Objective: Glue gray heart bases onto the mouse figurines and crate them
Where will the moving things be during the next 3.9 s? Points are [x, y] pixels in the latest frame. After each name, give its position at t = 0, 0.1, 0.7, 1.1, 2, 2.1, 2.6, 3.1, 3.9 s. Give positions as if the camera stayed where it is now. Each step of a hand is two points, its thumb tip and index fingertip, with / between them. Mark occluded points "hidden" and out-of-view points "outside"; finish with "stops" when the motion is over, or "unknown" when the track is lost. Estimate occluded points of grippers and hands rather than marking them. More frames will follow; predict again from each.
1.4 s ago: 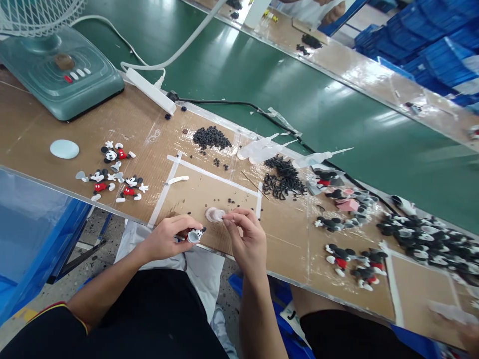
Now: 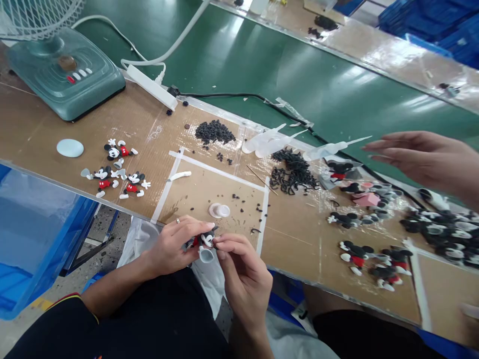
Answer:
mouse figurine with gray heart base: [204, 241] [204, 242] [202, 241] [203, 243] [205, 246] [207, 250] [209, 252] stops
left hand: [208, 246]/[217, 228] [208, 246]/[217, 228] [207, 244]/[216, 228] [205, 246]/[216, 230] [207, 248]/[220, 233] [205, 247]/[223, 236] [205, 252]/[225, 244] [210, 261]/[224, 253] [209, 261]/[225, 253]
right hand: [219, 251]/[216, 248] [218, 250]/[216, 248] [215, 248]/[213, 246] [215, 250]/[212, 249] [215, 256]/[215, 253] [216, 257]/[218, 255] [215, 258]/[211, 261] [219, 265]/[219, 265] [218, 265]/[218, 265]

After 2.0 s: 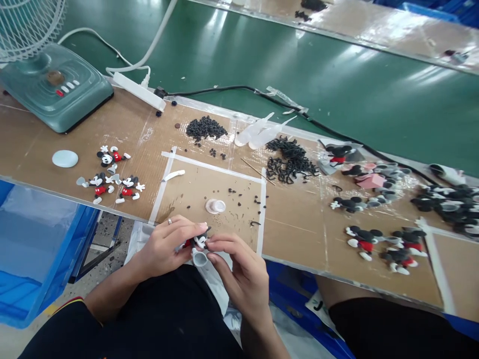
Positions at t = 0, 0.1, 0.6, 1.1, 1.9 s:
mouse figurine with gray heart base: [198, 243] [200, 246] [202, 249] stops
left hand: [200, 245]/[210, 229] [199, 244]/[212, 231] [199, 249]/[215, 240] [204, 258]/[215, 249] [203, 257]/[217, 248]
right hand: [209, 252]/[208, 249] [210, 253]/[210, 251] [210, 254]/[204, 258] [214, 261]/[212, 261] [214, 261]/[212, 261]

